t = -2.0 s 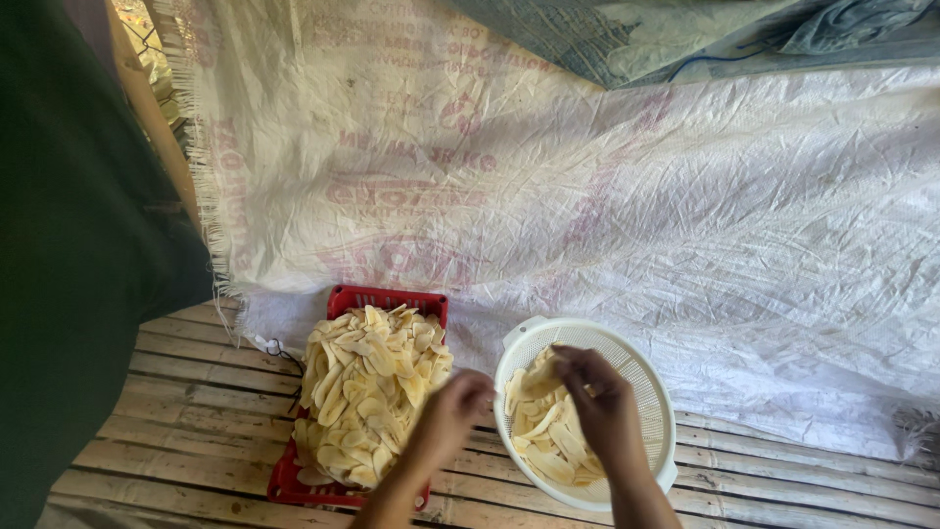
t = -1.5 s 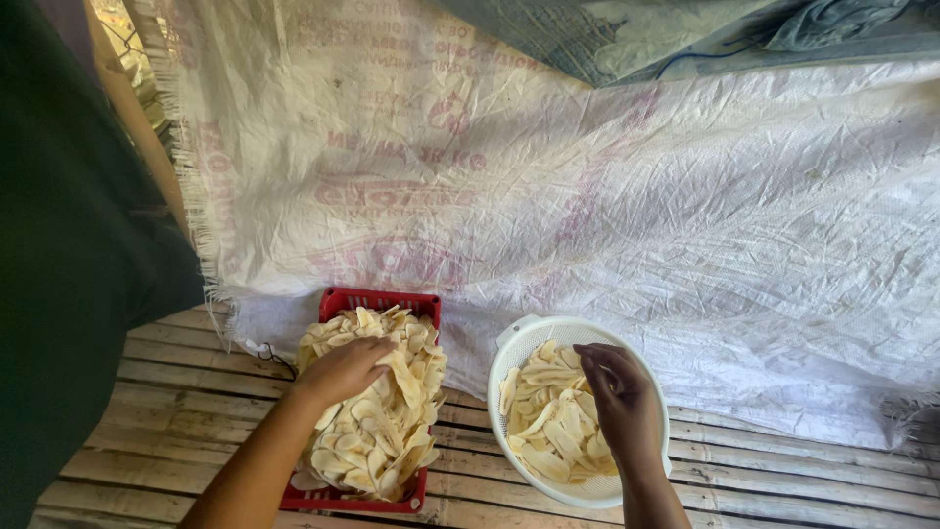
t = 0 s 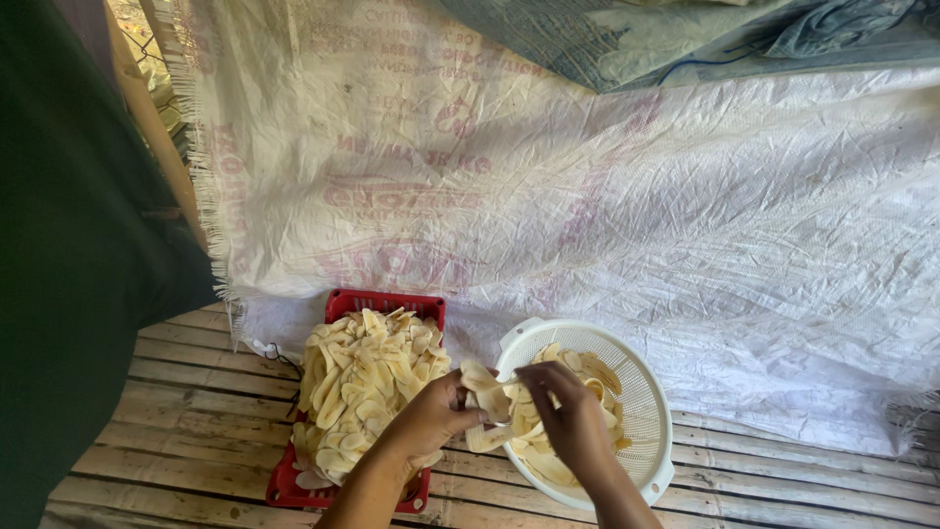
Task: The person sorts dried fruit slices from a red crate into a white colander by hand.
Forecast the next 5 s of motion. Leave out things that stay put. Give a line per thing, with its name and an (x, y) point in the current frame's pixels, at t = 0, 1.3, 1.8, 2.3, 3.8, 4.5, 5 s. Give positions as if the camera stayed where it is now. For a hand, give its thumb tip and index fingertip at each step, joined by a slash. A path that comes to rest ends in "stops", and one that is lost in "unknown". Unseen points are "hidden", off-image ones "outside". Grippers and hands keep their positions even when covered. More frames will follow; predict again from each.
small bunch of dried fruit slices: (486, 403) (514, 416) (513, 415) hidden hidden hidden hidden
handful of dried fruit slices: hidden hidden hidden (421, 334) (398, 363) (487, 379) (473, 380)
left hand: (489, 416)/(496, 381) (516, 424)/(513, 364) (527, 425)/(502, 356) (428, 357)/(431, 323) (381, 353)/(400, 335) (468, 396)/(483, 363) (456, 388)/(464, 362)
right hand: (527, 386)/(517, 376) (543, 385)/(538, 369) (539, 400)/(539, 380) (602, 375)/(596, 365) (473, 400)/(467, 387) (485, 410)/(495, 393) (506, 424)/(510, 416)

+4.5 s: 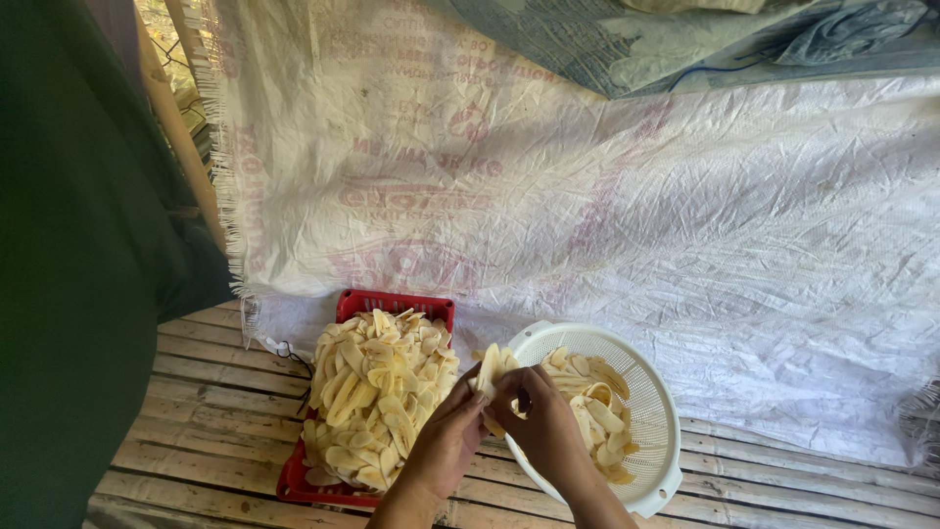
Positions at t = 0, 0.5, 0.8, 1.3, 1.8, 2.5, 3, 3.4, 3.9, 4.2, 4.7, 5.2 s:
handful of dried fruit slices: (495, 376) (481, 377) (474, 377) (482, 396) (505, 415) (487, 399) (510, 400) (522, 402) (542, 424) (531, 417) (520, 420) (527, 404)
oval dried fruit slice: hidden hidden hidden hidden hidden hidden (532, 386) (571, 363) hidden hidden hidden hidden
left hand: (476, 392)/(490, 361) (464, 384)/(472, 360) (474, 392)/(474, 365) (480, 407)/(484, 380) (485, 410)/(502, 392) (460, 396)/(481, 383) (531, 419)/(517, 376) (532, 420)/(524, 382) (533, 412)/(542, 401) (523, 408)/(537, 397) (507, 410)/(524, 410) (542, 407)/(537, 391)
right hand: (493, 406)/(502, 390) (513, 421)/(517, 413) (560, 388)/(557, 358) (554, 387)/(545, 361) (517, 410)/(514, 387) (547, 417)/(543, 405) (555, 370)/(554, 362) (593, 357)/(591, 350) (586, 362)/(582, 353) (539, 408)/(535, 386) (586, 373)/(578, 365) (556, 405)/(554, 391)

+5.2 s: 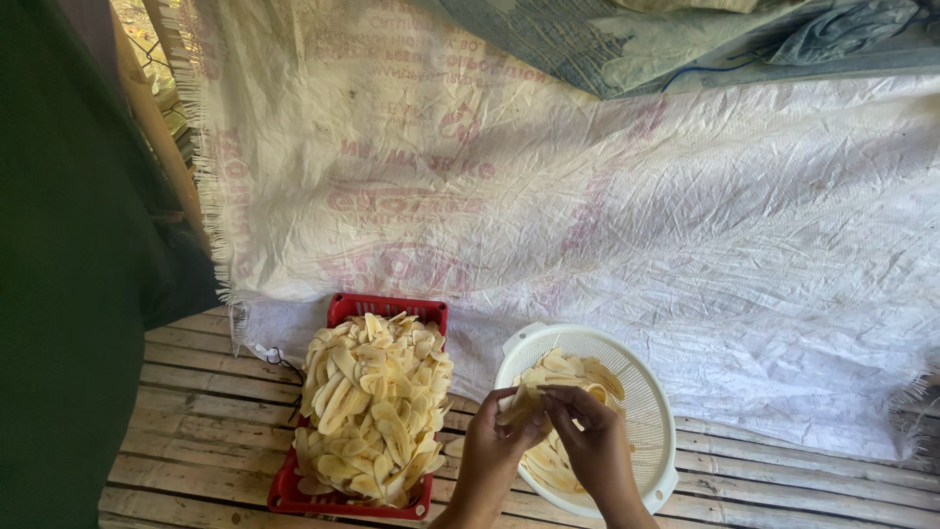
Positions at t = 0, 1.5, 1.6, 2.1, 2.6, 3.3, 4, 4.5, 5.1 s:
left hand: (536, 412)/(531, 395) (516, 415)/(519, 408) (512, 412)/(516, 405) (500, 400)/(517, 394) (501, 399)/(518, 398) (490, 392)/(514, 388) (492, 394)/(511, 389) (521, 418)/(537, 406) (500, 404)/(513, 385)
right hand: (551, 409)/(548, 394) (559, 387)/(553, 368) (561, 383)/(552, 372) (591, 367)/(580, 358) (554, 392)/(556, 362) (611, 360)/(612, 355) (599, 376)/(591, 355) (546, 423)/(535, 401) (524, 430)/(521, 416)

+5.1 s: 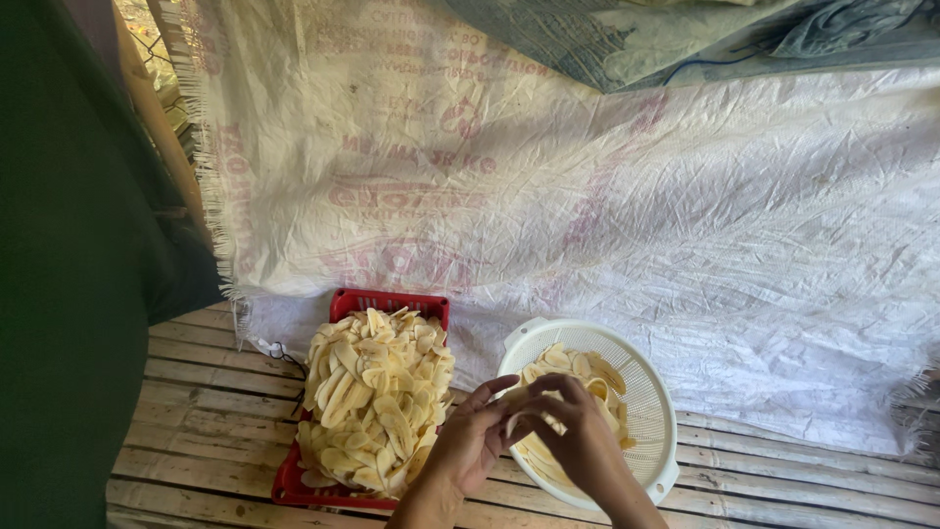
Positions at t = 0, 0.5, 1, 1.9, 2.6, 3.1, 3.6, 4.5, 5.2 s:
handful of dried fruit slices: (515, 406) (515, 373) hidden hidden hidden hidden hidden hidden hidden
stuck-together dried fruit slices: hidden (482, 440) (485, 426) (490, 403) (538, 376) (492, 366) hidden hidden hidden
left hand: (502, 398)/(515, 379) (500, 378)/(507, 373) (487, 439)/(487, 430) (498, 412)/(487, 403) (533, 390)/(531, 389) (498, 377)/(495, 374) (485, 366)/(488, 358) (370, 397)/(386, 372) (367, 347)/(362, 339)
right hand: (526, 423)/(523, 410) (559, 368)/(557, 352) (578, 357)/(570, 351) (509, 398)/(509, 383) (552, 379)/(548, 361) (601, 353)/(595, 340) (553, 375)/(542, 363) (561, 387)/(553, 374) (468, 395)/(461, 385)

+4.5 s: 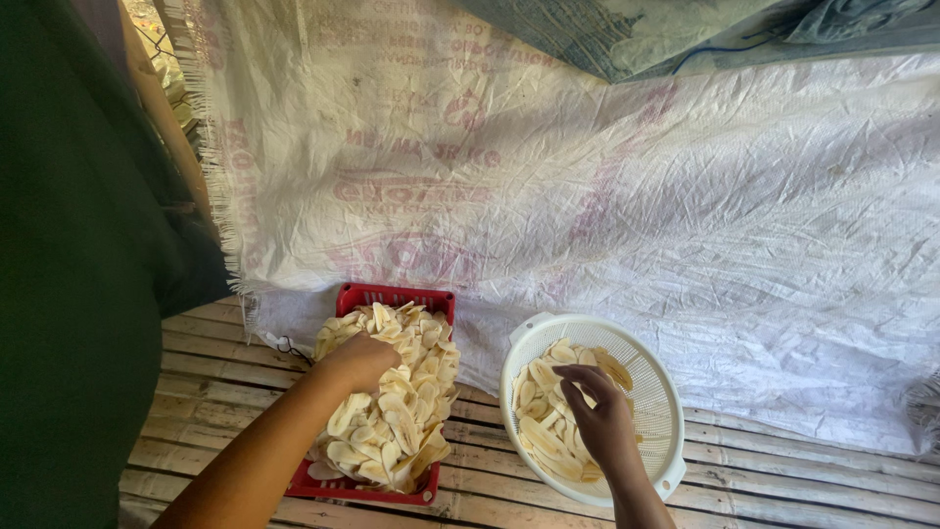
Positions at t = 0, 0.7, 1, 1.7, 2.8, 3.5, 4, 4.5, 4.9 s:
large handful of dried fruit slices: (388, 361) (373, 363) (358, 353) (359, 347) (362, 360) (399, 361) (434, 378) (454, 382) (441, 384)
left hand: (373, 393)/(388, 369) (369, 344)/(364, 336) (373, 370)/(359, 341) (355, 364)/(357, 351) (343, 367)/(350, 351) (412, 377)/(399, 353) (430, 399)/(424, 356) (464, 397)/(452, 371) (422, 394)/(435, 368)
right hand: (563, 384)/(555, 371) (470, 392)/(463, 382) (471, 398)/(465, 390) (478, 401)/(472, 394) (396, 361)/(397, 342) (428, 388)/(428, 372) (565, 346)/(574, 359) (488, 406)/(479, 382) (554, 364)/(551, 342)

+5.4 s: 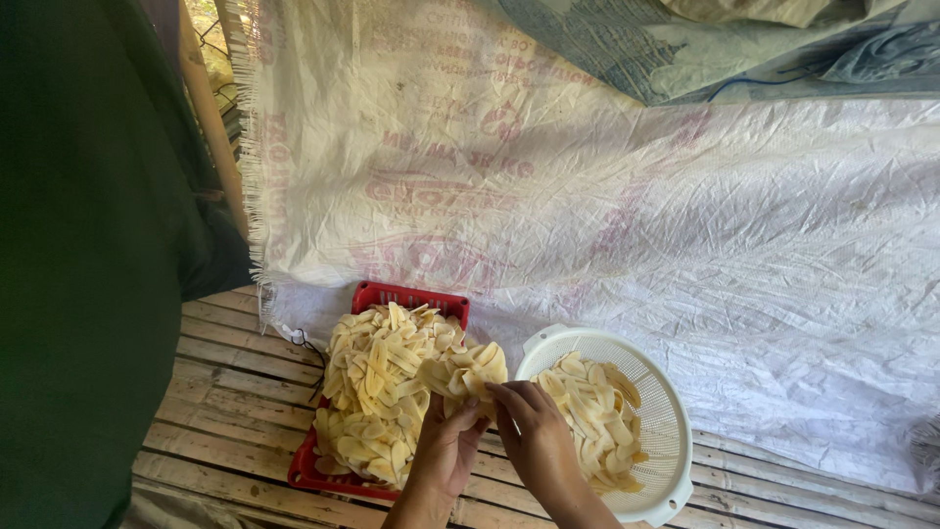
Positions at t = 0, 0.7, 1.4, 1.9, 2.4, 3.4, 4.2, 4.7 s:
large handful of dried fruit slices: (466, 376) (474, 389) (473, 395) (463, 390) stops
left hand: (469, 400)/(459, 366) (479, 410)/(464, 375) (468, 405)/(471, 380) (450, 392)/(458, 367) (449, 397)/(461, 376) (447, 386)/(463, 368) (473, 401)/(476, 377) (463, 395)/(466, 370)
right hand: (498, 411)/(491, 386) (596, 357)/(595, 343) (497, 421)/(501, 401) (574, 385)/(572, 364) (496, 409)/(500, 383) (552, 378)/(545, 364) (496, 417)/(489, 380) (556, 383)/(558, 355)

